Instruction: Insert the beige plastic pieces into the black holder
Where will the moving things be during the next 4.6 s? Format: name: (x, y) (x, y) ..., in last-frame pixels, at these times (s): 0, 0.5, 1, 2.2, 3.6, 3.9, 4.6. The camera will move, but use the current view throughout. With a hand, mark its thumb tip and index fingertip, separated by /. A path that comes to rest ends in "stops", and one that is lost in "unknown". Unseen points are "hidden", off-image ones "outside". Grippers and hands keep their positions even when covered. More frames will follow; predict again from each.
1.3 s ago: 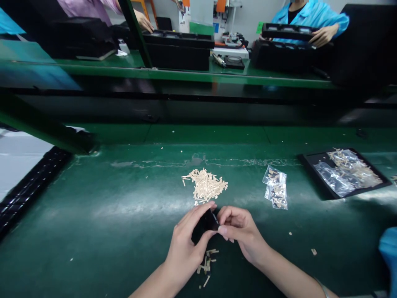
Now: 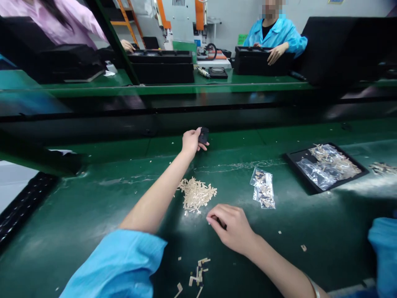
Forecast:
black plastic holder: (203, 136) (220, 135) stops
left hand: (200, 130)/(203, 136) (172, 160)/(177, 161) (181, 184)/(187, 184) (203, 203)/(204, 214) (206, 209)/(210, 213) (205, 209)/(212, 213) (205, 205)/(207, 210)
right hand: (211, 218)/(209, 223) (186, 287)/(190, 288) (179, 276)/(183, 275) (208, 208)/(206, 206) (213, 205)/(207, 206) stops

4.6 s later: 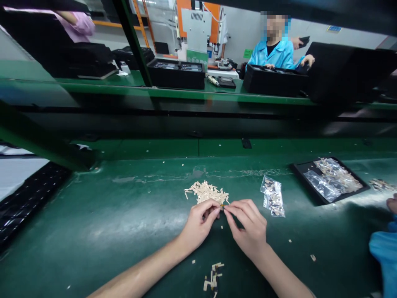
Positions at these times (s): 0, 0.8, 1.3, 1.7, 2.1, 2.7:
small beige and gold piece: (222, 207) (222, 212) (217, 214) (217, 220) (216, 224) (217, 219)
left hand: (220, 209)/(222, 214) (220, 214)/(224, 220) (217, 210)/(212, 217) (218, 220)/(213, 223) (218, 221)/(215, 224) (218, 218)/(214, 221)
right hand: (229, 211)/(224, 210) (226, 216)/(222, 216) (231, 209)/(227, 211) (224, 222)/(219, 222) (224, 223)/(219, 226) (229, 216)/(222, 215)

